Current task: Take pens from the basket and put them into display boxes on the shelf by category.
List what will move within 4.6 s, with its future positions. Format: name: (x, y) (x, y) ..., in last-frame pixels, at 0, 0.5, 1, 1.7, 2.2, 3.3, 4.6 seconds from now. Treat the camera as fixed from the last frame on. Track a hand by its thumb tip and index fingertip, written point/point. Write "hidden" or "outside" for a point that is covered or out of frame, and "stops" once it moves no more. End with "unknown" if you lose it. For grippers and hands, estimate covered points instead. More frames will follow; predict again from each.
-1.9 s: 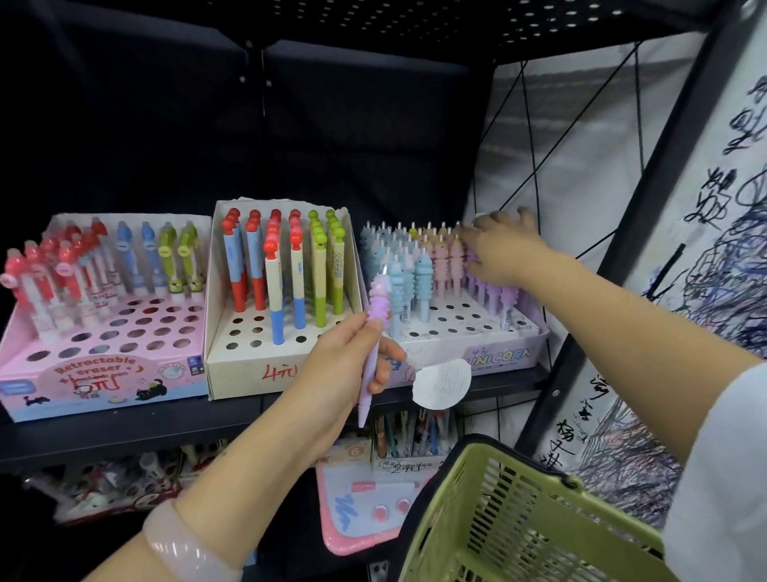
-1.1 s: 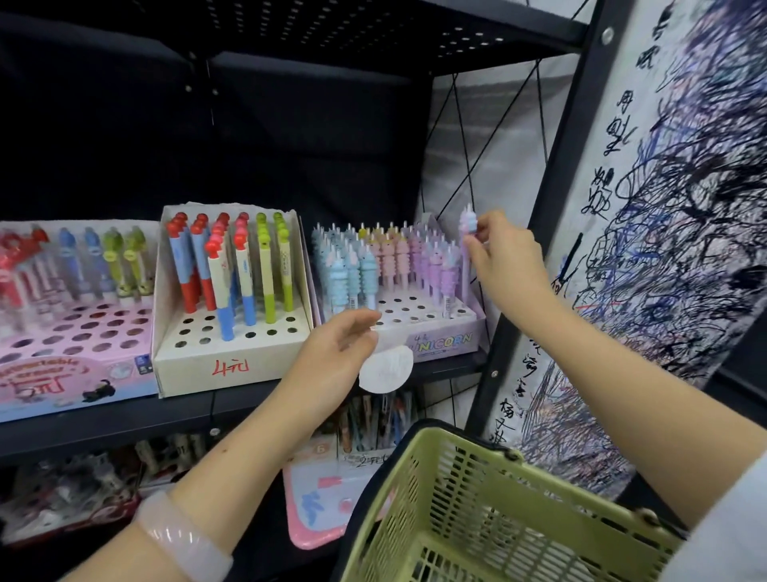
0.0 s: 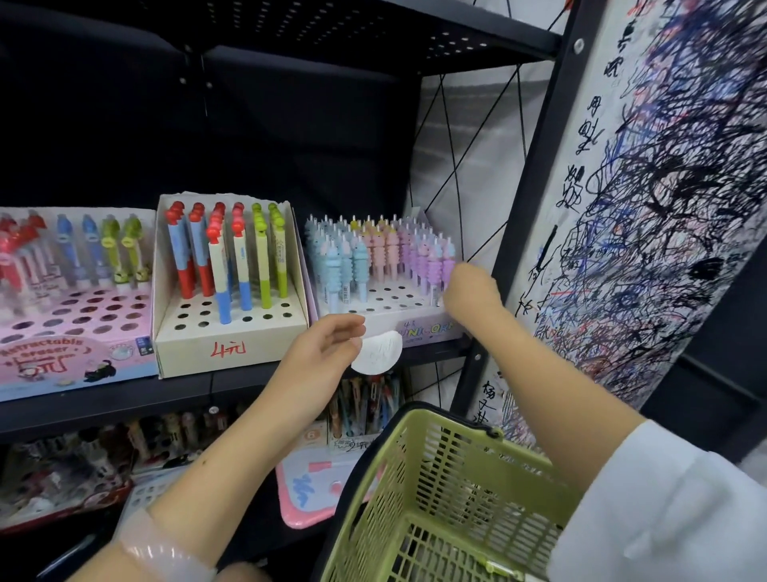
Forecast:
bunch of green, blue and red pens: hidden hidden hidden outside outside (414, 477) (151, 421)
green and cream ball-top pen: hidden hidden hidden hidden hidden (424, 439) (128, 353)
green and cream ball-top pen: hidden hidden hidden hidden hidden (403, 473) (118, 408)
left hand: (358, 336)/(371, 316) (437, 519)/(453, 508) (443, 565)/(463, 565) (442, 562)/(460, 560) (430, 543)/(452, 549) (434, 523)/(432, 528) (201, 416)/(198, 416)
right hand: (462, 287)/(453, 293) outside outside outside outside (440, 416)/(409, 414) (180, 377)/(182, 378)

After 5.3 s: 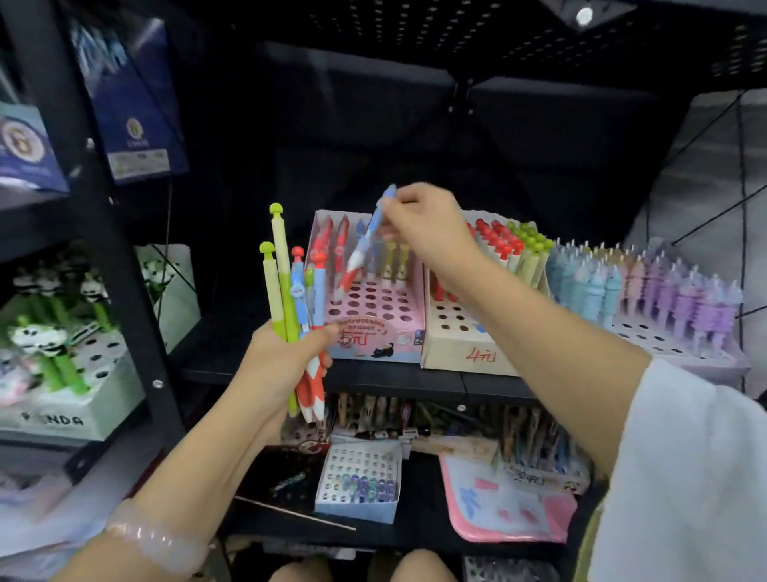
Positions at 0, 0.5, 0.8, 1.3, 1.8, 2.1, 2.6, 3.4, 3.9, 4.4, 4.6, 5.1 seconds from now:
bunch of green, blue and red pens: (298, 324) (285, 326) (293, 326) (322, 325) (345, 329) (346, 327) (360, 329) (360, 330) (346, 333) (319, 328) (314, 330) (324, 327)
blue and red ball-top pen: (319, 314) (305, 313) (313, 317) (404, 263) (453, 233) (467, 220) (457, 246) (450, 253) stops
green eraser pen: hidden hidden hidden (342, 324) (364, 332) (365, 332) (379, 333) (380, 327) (378, 306) (396, 238) (391, 261) hidden
blue, white and red eraser pen: (306, 338) (294, 338) (301, 339) (334, 339) (354, 344) (357, 344) (368, 344) (370, 345) (356, 347) (331, 345) (328, 346) (338, 347)
green and cream ball-top pen: (285, 282) (273, 291) (280, 291) (308, 285) (331, 292) (333, 293) (347, 291) (349, 293) (334, 296) (306, 295) (302, 297) (315, 295)
green and cream ball-top pen: (278, 322) (268, 327) (275, 327) (308, 322) (329, 329) (332, 329) (344, 329) (345, 328) (330, 333) (305, 329) (300, 330) (312, 330)
left hand: (335, 323)/(326, 329) (318, 324)/(314, 339) (325, 320)/(323, 333) (351, 319)/(353, 329) (374, 330)/(373, 343) (376, 330)/(376, 344) (392, 328)/(388, 339) (391, 326)/(393, 334) (371, 331)/(375, 343) (349, 321)/(344, 326) (346, 322)/(343, 328) (359, 320)/(351, 330)
right hand: (383, 198)/(378, 210) (363, 236)/(370, 245) (315, 245)/(325, 263) (422, 207)/(423, 221) (468, 182)/(478, 191) (486, 170)/(496, 181) (464, 203)/(476, 211) (377, 272)/(392, 282) (363, 271)/(373, 283) (395, 204)/(399, 199) (395, 234)/(403, 240) (333, 262)/(345, 282)

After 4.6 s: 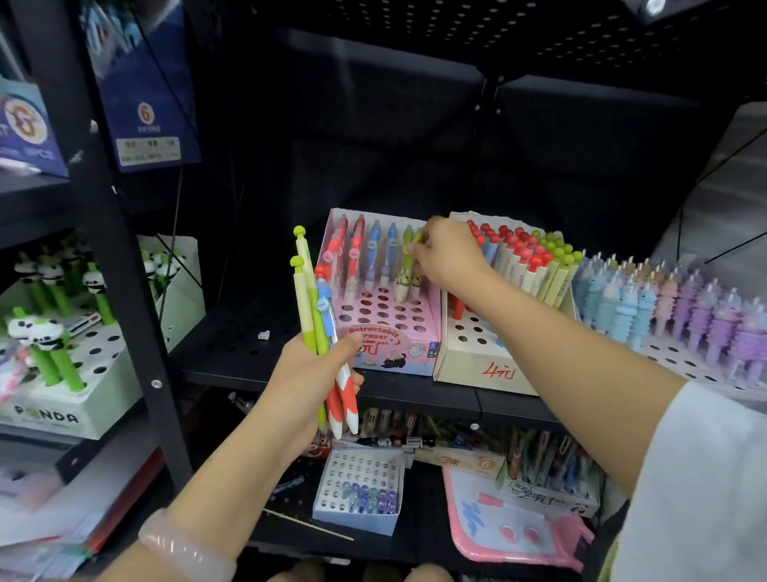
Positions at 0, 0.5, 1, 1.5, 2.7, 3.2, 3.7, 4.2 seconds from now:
bunch of green, blue and red pens: (322, 336) (334, 335) (345, 329) (331, 310) (331, 311) (302, 320) (300, 323) (333, 324)
blue, white and red eraser pen: (337, 354) (348, 356) (402, 328) (379, 317) (353, 333) (389, 230) (372, 259) hidden
blue and red ball-top pen: hidden hidden (350, 322) (334, 314) (337, 306) (317, 327) (316, 330) (350, 328)
green and cream ball-top pen: (312, 300) (327, 302) (339, 307) (309, 279) (318, 284) (288, 295) (277, 292) (323, 294)
green and cream ball-top pen: (308, 336) (320, 337) (335, 328) (322, 307) (316, 317) (294, 323) (290, 326) (323, 325)
left hand: (357, 329)/(353, 335) (372, 329)/(362, 339) (369, 309)/(377, 323) (354, 289)/(363, 293) (343, 288)/(365, 308) (318, 298)/(335, 317) (316, 301)/(332, 322) (353, 301)/(367, 316)
right hand: (413, 237)/(421, 244) (347, 265)/(359, 287) (375, 270)/(371, 275) (351, 269)/(346, 270) (356, 267)/(336, 282) (401, 180)/(406, 184) (373, 233)/(383, 238) (340, 256)/(352, 282)

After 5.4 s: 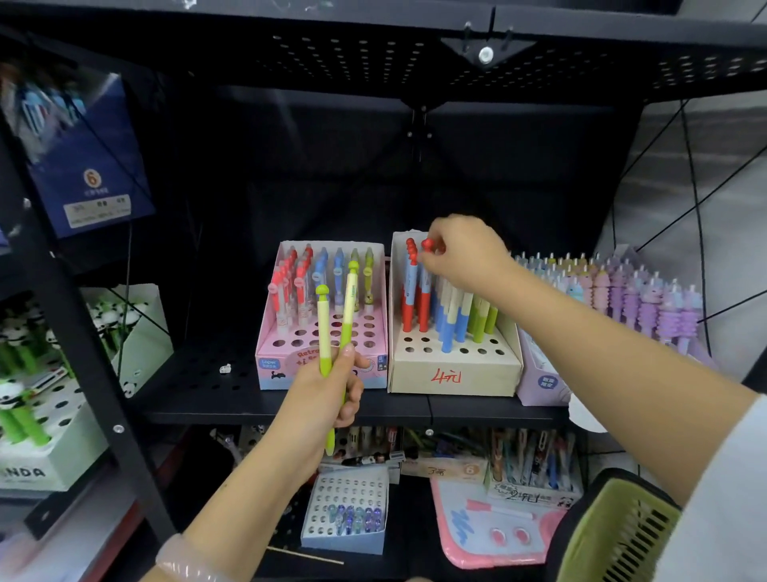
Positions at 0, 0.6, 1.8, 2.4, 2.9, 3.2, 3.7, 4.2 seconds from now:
bunch of green, blue and red pens: (334, 352) (401, 341) hidden hidden hidden hidden hidden hidden
green and cream ball-top pen: (348, 330) (415, 304) (486, 302) stops
green and cream ball-top pen: (326, 364) (391, 349) (458, 350) (506, 292) (509, 306) stops
left hand: (348, 344)/(367, 365) (419, 330)/(443, 348) (468, 351)/(485, 359) (459, 382)/(472, 365) (531, 436)/(547, 428) outside outside outside
right hand: (420, 244)/(429, 242) (409, 271)/(432, 298) (457, 308)/(462, 325) (505, 270)/(513, 276) (558, 365)/(555, 374) outside outside outside

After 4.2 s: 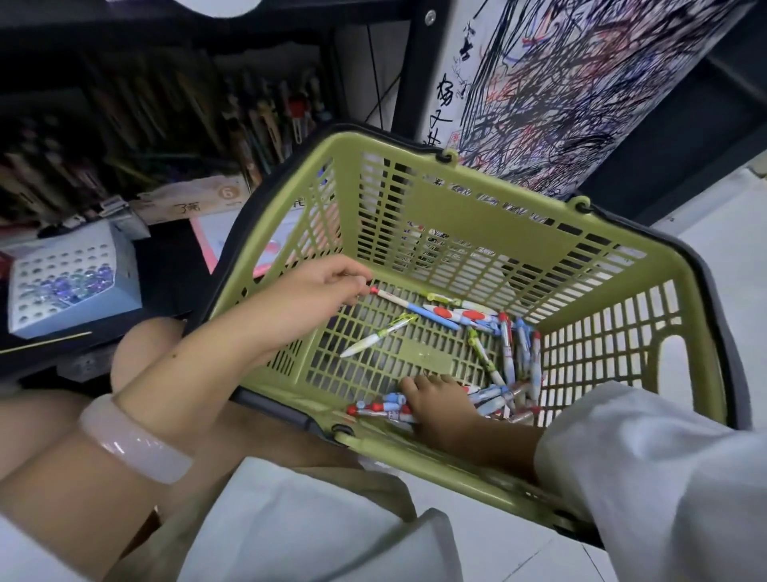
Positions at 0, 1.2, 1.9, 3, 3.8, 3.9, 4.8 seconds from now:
bunch of red and blue pens: (407, 410) (275, 172) hidden hidden hidden hidden hidden
blue, white and red eraser pen: hidden hidden (103, 65) outside hidden hidden outside
left hand: (365, 278)/(385, 276) (346, 231)/(362, 205) (148, 39)/(117, 26) outside unknown
right hand: (403, 413)/(398, 379) (309, 68)/(321, 9) outside unknown

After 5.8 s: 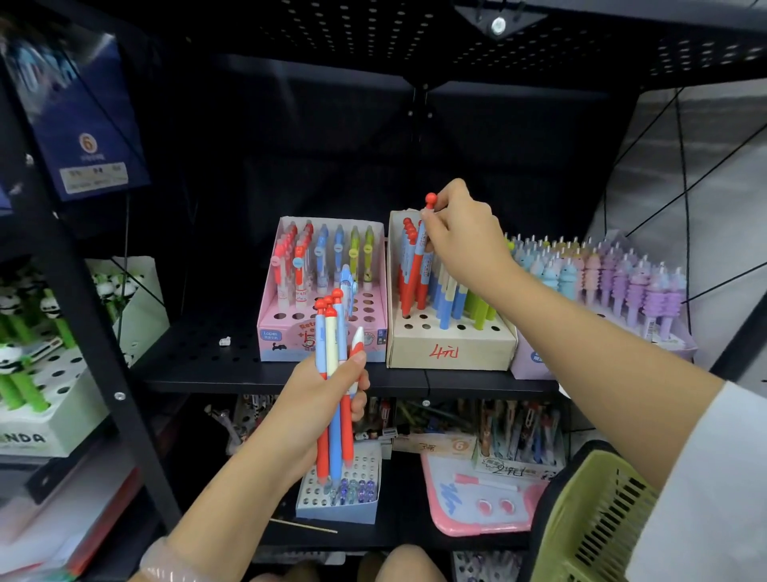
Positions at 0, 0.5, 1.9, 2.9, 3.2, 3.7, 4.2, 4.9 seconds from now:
bunch of red and blue pens: (336, 382) (335, 382) (250, 377) (285, 385) (276, 386) (264, 388) (254, 386) (330, 380)
blue and red ball-top pen: (417, 254) (408, 278) (409, 267) stops
blue, white and red eraser pen: (346, 314) (352, 312) (317, 257) (317, 257) (317, 257) (317, 257) hidden hidden
blue, white and red eraser pen: (355, 370) (356, 370) (262, 361) (329, 350) (311, 335) (326, 245) (316, 267) (320, 267)
left hand: (364, 349)/(365, 364) (365, 347)/(371, 357) (268, 331)/(282, 332) (317, 349)/(326, 362) (310, 347)/(318, 359) (267, 329)/(291, 356) (255, 327)/(279, 356) (347, 330)/(352, 348)
right hand: (423, 203)/(434, 209) (398, 241)/(406, 244) (296, 282)/(295, 290) (349, 298)/(340, 306) (321, 282)/(315, 278) (336, 209)/(338, 214) (320, 248)/(326, 267) (329, 317)/(345, 340)

